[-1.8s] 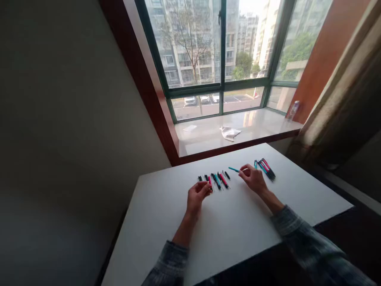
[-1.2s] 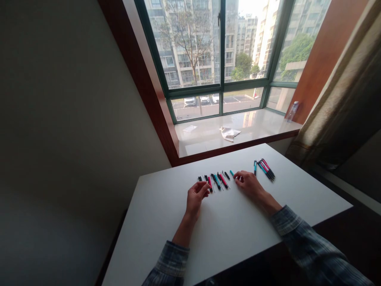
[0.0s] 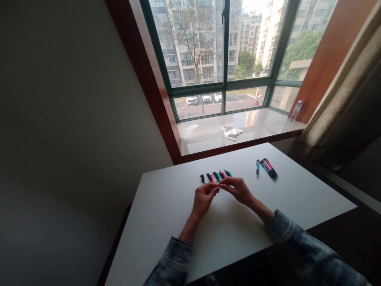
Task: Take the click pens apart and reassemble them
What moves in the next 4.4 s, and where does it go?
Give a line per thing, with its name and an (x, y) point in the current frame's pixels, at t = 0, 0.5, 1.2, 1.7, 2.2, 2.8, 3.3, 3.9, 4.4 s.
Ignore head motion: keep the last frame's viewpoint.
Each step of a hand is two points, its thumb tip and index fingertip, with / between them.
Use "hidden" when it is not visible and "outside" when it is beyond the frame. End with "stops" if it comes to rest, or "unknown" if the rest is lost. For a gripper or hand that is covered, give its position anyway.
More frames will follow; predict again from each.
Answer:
red click pen (barrel): (270, 167) (270, 167) (270, 167) (270, 167) (271, 167) (236, 200) (213, 207) (206, 212) (204, 209)
black pen grip section: (276, 174) (276, 174) (276, 174) hidden hidden (236, 185) (226, 195) (213, 207) (210, 206)
left hand: (221, 188)/(221, 187) (206, 179)/(204, 176) (199, 177)/(198, 176) (199, 177)/(198, 176) (199, 178)/(199, 177) (211, 183)/(210, 180) (213, 209)/(212, 201) (212, 210)/(214, 207) (209, 206)/(212, 202)
right hand: (220, 186)/(218, 185) (231, 177)/(228, 178) (229, 178)/(228, 177) (276, 164)/(277, 162) (273, 166)/(274, 163) (236, 184)/(236, 173) (212, 200)/(216, 199) (214, 197)/(220, 208) (213, 202)/(211, 202)

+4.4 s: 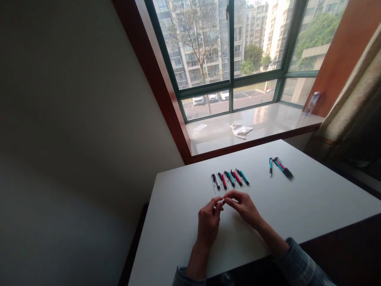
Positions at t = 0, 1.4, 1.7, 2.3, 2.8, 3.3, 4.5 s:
red click pen (barrel): (217, 206) (211, 209) (212, 207) (212, 207) (210, 207) (210, 206) (207, 211)
black pen grip section: (223, 203) (217, 201) (219, 198) (214, 192) (212, 193) (211, 192) (207, 190)
left hand: (222, 203)/(224, 200) (220, 202)/(218, 199) (221, 202)/(222, 202) (217, 199)/(220, 198) (215, 198)/(216, 198) (213, 199)/(217, 198) (207, 200)/(215, 202)
right hand: (225, 200)/(223, 199) (216, 195)/(225, 202) (218, 193)/(227, 201) (215, 197)/(211, 184) (212, 196)/(209, 182) (213, 196)/(210, 182) (209, 192)/(205, 178)

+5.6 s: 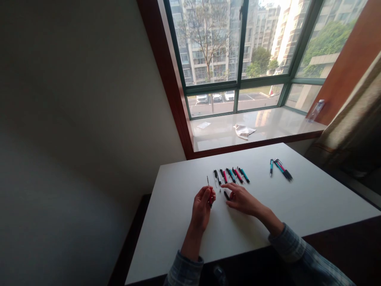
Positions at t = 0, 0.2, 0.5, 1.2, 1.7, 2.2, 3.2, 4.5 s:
red click pen (barrel): (210, 196) (210, 196) (210, 196) (210, 197) (206, 197) (200, 194) (199, 194) (205, 195)
thin white ink refill: (208, 184) (209, 183) (209, 183) (218, 189) (221, 204) (216, 211) (219, 201) (220, 202)
left hand: (210, 189)/(213, 189) (211, 189)/(212, 188) (210, 189)/(212, 188) (220, 191)/(220, 192) (220, 193)/(219, 193) (209, 187)/(208, 190) (209, 188)/(208, 190) (207, 187)/(213, 188)
right hand: (227, 201)/(219, 188) (230, 200)/(219, 186) (226, 196)/(218, 183) (223, 183)/(221, 184) (217, 198)/(215, 202) (220, 206)/(217, 206) (222, 206)/(217, 207) (223, 199)/(217, 191)

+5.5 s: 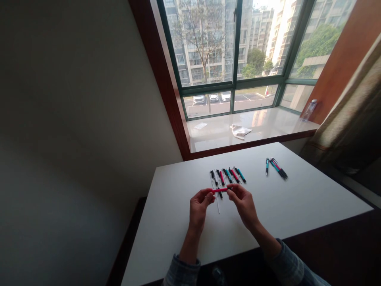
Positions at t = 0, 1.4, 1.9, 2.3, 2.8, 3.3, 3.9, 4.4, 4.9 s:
red click pen (barrel): (221, 190) (227, 198) (223, 199) stops
teal click pen (barrel): (267, 167) (267, 167) (267, 167) (267, 167) (267, 167) (267, 167) (267, 167) (260, 165) (241, 191)
black pen grip section: hidden hidden hidden hidden hidden hidden hidden (266, 169) (236, 178)
left hand: (214, 193)/(213, 190) (215, 193)/(214, 193) (217, 194)/(216, 194) (221, 196)/(221, 195) (212, 191)/(211, 188) (212, 191)/(212, 191) (210, 191)/(211, 192) (211, 191)/(211, 192) (218, 195)/(218, 190)
right hand: (227, 190)/(227, 187) (229, 203)/(225, 198) (224, 201)/(221, 196) (220, 194)/(219, 192) (220, 194)/(217, 194) (219, 200)/(217, 199) (270, 170)/(272, 172) (266, 169)/(265, 168) (235, 178)/(234, 176)

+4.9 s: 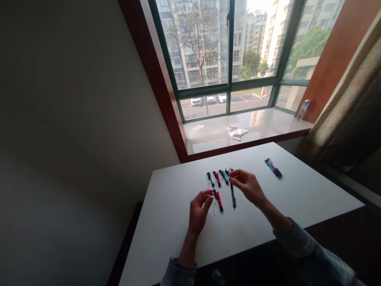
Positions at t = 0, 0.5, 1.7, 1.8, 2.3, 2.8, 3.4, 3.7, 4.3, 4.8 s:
teal click pen (barrel): (232, 193) (211, 198) (211, 199) (211, 199) (207, 197) (207, 194) (212, 199) stops
black pen grip section: (230, 180) (215, 194) (214, 193) (214, 193) (210, 190) (211, 187) (213, 188) stops
right hand: (229, 179)/(228, 177) (219, 193)/(218, 186) (216, 191)/(214, 182) (216, 192)/(214, 182) (224, 191)/(219, 186) (223, 189)/(219, 187) (214, 190)/(223, 198) (214, 192)/(215, 191) (212, 193)/(210, 176) (213, 193)/(210, 177)

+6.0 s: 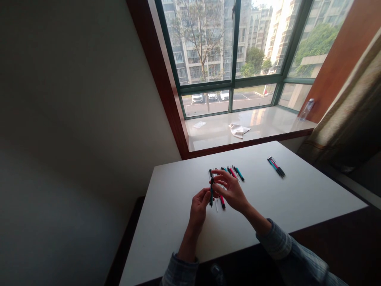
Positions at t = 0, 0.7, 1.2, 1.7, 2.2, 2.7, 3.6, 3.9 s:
teal click pen (barrel): (211, 195) (213, 194) (212, 195) (212, 196) (213, 195) (204, 190) (201, 194) (204, 195)
black pen grip section: (212, 182) (227, 164) (229, 192) (226, 189) hidden hidden hidden hidden
thin white ink refill: hidden (211, 183) (211, 182) (210, 182) (213, 183) (224, 189) (225, 195) hidden
right hand: (213, 185)/(211, 173) (226, 169)/(225, 160) (229, 197)/(222, 182) (228, 195)/(220, 182) (215, 191)/(214, 189) (223, 187)/(219, 188) (224, 193)/(225, 194) (222, 200)/(220, 196)

